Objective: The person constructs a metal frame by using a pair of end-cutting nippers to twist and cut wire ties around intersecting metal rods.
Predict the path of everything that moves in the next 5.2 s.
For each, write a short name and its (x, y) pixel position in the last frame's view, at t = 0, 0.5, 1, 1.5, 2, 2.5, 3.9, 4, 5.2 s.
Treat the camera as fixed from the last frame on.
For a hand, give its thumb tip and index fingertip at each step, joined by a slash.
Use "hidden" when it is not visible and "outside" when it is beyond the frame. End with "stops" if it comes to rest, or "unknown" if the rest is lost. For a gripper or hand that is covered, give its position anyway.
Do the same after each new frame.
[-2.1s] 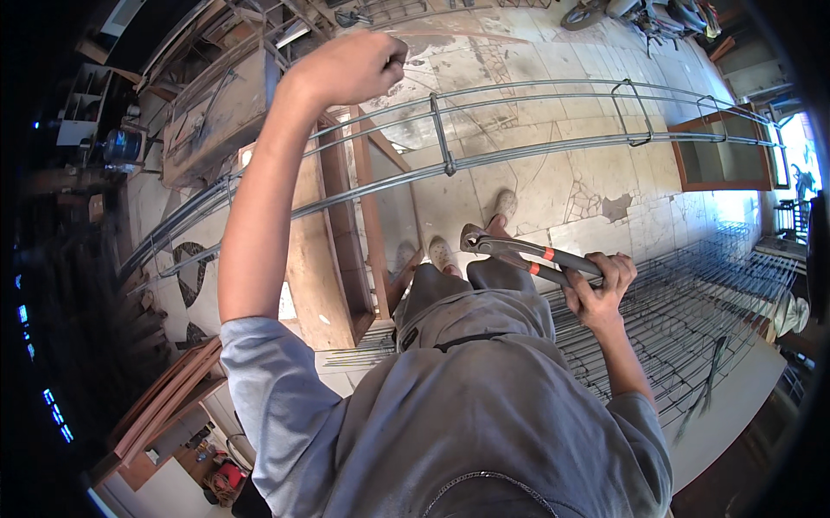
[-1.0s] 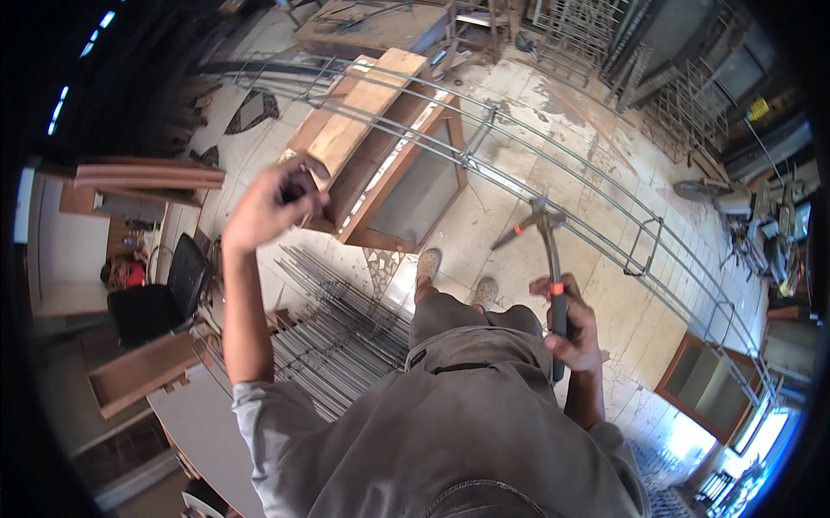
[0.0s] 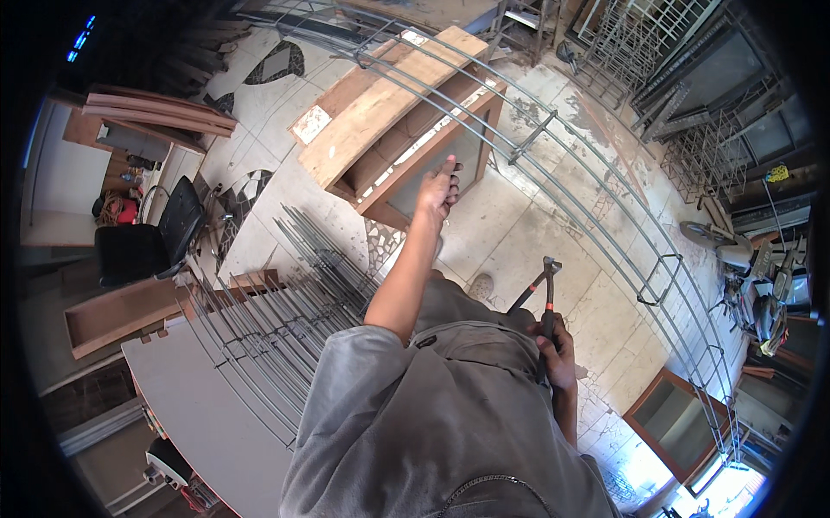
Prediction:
end-cutting nippers with black and orange handles: (543, 297) (541, 294) (529, 295) (534, 304) (518, 292) (466, 285) (281, 229) (273, 221) (255, 73)
left hand: (451, 160)/(461, 171) (404, 236)/(415, 251) (390, 220)/(402, 227) (369, 276)/(378, 277) (279, 257)/(289, 257) (319, 149)/(323, 152) (288, 213)/(307, 221) (281, 205)/(303, 214) (264, 39)/(261, 52)
right hand: (539, 341)/(534, 331) (537, 333)/(532, 326) (530, 333)/(525, 329) (534, 336)/(528, 334) (520, 317)/(520, 307) (463, 302)/(461, 303) (252, 243)/(268, 242) (244, 236)/(259, 233) (231, 122)/(245, 103)

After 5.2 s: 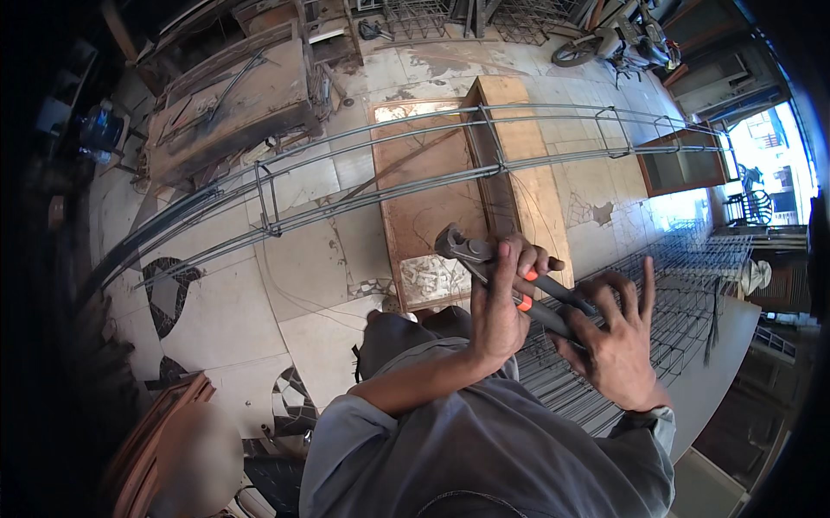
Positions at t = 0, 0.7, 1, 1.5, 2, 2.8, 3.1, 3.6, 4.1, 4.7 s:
end-cutting nippers with black and orange handles: (521, 285) (572, 224) (559, 201) (552, 191) (553, 188) (560, 191) (557, 186) (557, 179) (566, 177) (557, 168)
left hand: (506, 239)/(517, 256) (557, 201)/(567, 198) (549, 200)/(557, 199) (547, 195)/(553, 203) (550, 188)/(561, 196) (533, 195)/(569, 219) (555, 181)/(591, 198) (562, 158)/(578, 182) (551, 144)/(573, 174) (434, 107)/(443, 121)
right hand: (564, 340)/(569, 310) (593, 290)/(594, 249) (591, 273)/(583, 227) (573, 252)/(561, 207) (588, 242)/(573, 202) (594, 229)/(587, 206) (581, 216)/(578, 191) (590, 189)/(590, 186) (636, 210)/(596, 166) (593, 199)/(617, 174)

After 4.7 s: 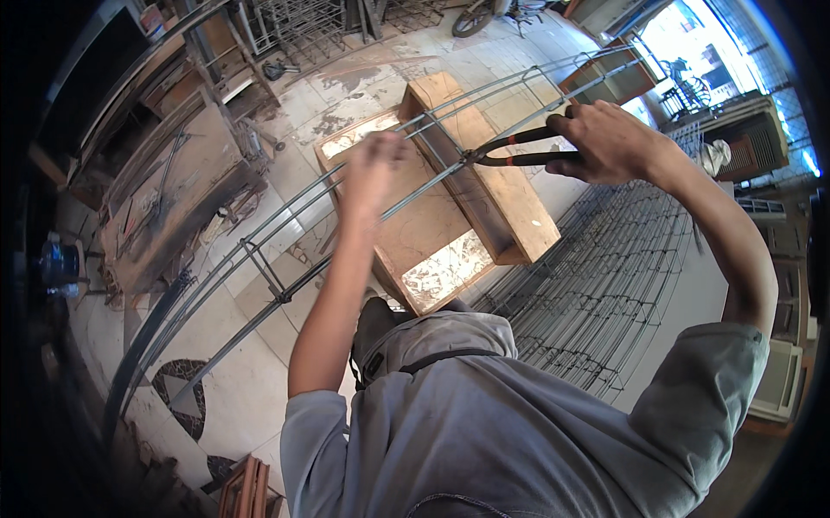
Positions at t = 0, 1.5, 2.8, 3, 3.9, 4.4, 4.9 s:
end-cutting nippers with black and orange handles: (516, 149) (539, 145) (523, 162) (528, 167) (528, 168) (525, 174) (543, 192)
left hand: (389, 133)/(399, 141) (473, 166)/(465, 167) (507, 140)/(525, 145) (504, 146)/(531, 149) (502, 149)/(529, 151) (508, 147)/(523, 156) (497, 178)/(534, 188)
right hand: (556, 165)/(568, 135) (569, 154)/(557, 118) (570, 188)/(550, 141) (558, 190)/(561, 160) (566, 192)/(556, 164) (578, 223)/(549, 167) (574, 201)/(566, 208)

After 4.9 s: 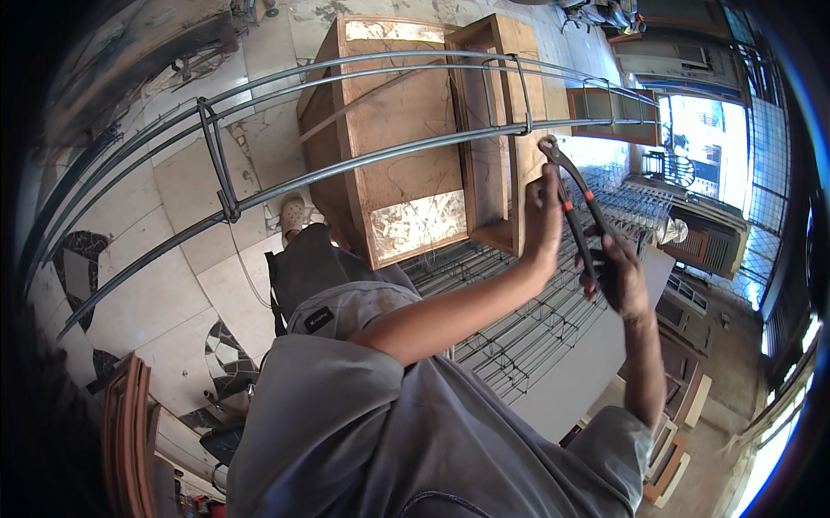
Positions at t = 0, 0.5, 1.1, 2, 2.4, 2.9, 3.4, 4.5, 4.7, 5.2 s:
end-cutting nippers with black and orange handles: (578, 205) (515, 246) (549, 227) (405, 324) (359, 358) (307, 309) (290, 317) (287, 334) (288, 325) (296, 332)
left hand: (548, 167)/(565, 191) (438, 200)/(459, 216) (416, 139)/(441, 137) (428, 314)/(410, 295) (354, 347)/(353, 296) (269, 295)/(309, 261) (270, 276)/(330, 280) (269, 287)/(319, 316) (282, 269)/(329, 307) (273, 275)/(324, 309)
right hand: (609, 234)/(589, 231) (534, 284)/(517, 271) (563, 276)/(543, 258) (407, 368)/(397, 352) (382, 427)/(369, 379) (331, 406)/(322, 355) (296, 435)/(290, 380) (289, 432)/(305, 420) (302, 436)/(318, 424) (302, 429)/(311, 397)

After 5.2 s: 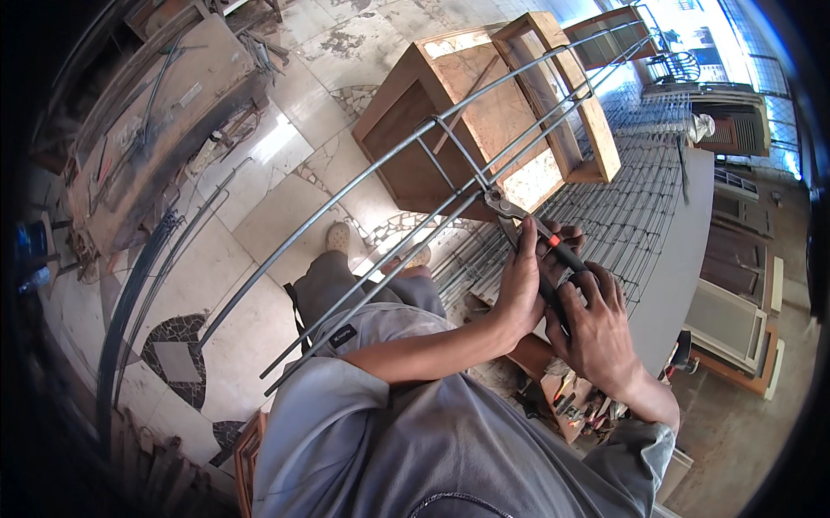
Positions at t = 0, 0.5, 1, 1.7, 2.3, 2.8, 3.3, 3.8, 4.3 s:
end-cutting nippers with black and orange handles: (543, 249) (535, 255) (556, 230) (562, 193) (561, 177) (551, 238) (544, 241) (549, 240) (555, 229)
left hand: (523, 216)/(552, 229) (524, 219)/(548, 232) (554, 200)/(560, 216) (462, 234)/(453, 226) (485, 217)/(471, 181) (545, 251)/(545, 241) (541, 198)/(548, 216) (534, 202)/(555, 222) (543, 187)/(555, 202)
right hand: (559, 321)/(565, 288) (560, 317)/(569, 302) (600, 288)/(596, 248) (615, 208)/(593, 171) (604, 183)/(580, 156) (580, 277)/(579, 284) (576, 315)/(585, 261) (583, 290)/(579, 271) (619, 267)/(616, 222)

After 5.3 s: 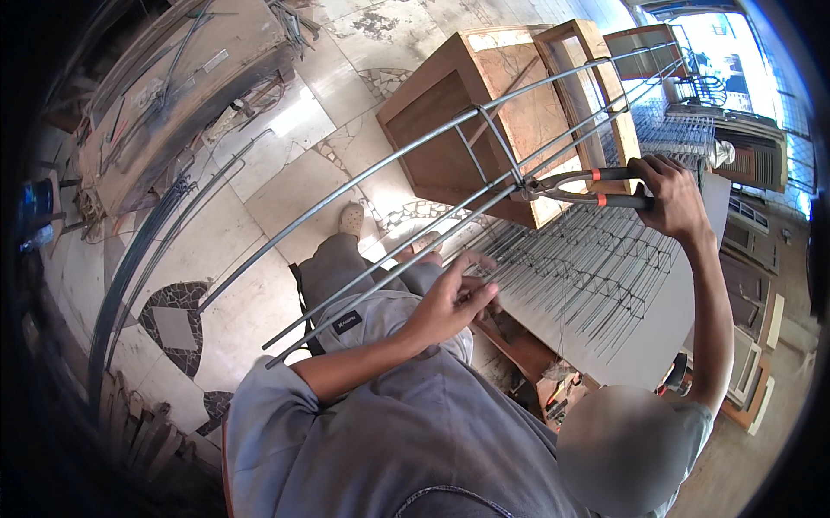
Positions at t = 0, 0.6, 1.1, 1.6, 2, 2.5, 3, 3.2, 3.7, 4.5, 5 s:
end-cutting nippers with black and orange handles: (591, 188) (599, 183) (599, 183) (601, 198) (596, 212) (594, 208) (591, 189) (594, 190) (583, 231) (574, 240) (571, 249)
left hand: (494, 288)/(494, 264) (535, 218)/(535, 202) (535, 216)/(538, 195) (534, 215)/(543, 202) (529, 218)/(531, 195) (527, 217)/(530, 195) (524, 219)/(529, 199) (523, 219)/(527, 196) (544, 252)/(544, 246) (583, 205)/(581, 225) (571, 224)/(585, 240)
right hand: (648, 199)/(638, 168) (645, 192)/(633, 165) (646, 196)/(625, 164) (654, 221)/(649, 181) (652, 237)/(649, 209) (643, 221)/(645, 208) (638, 200)/(634, 186) (634, 193)/(633, 182) (610, 266)/(619, 248) (600, 295)/(621, 260) (585, 295)/(590, 272)

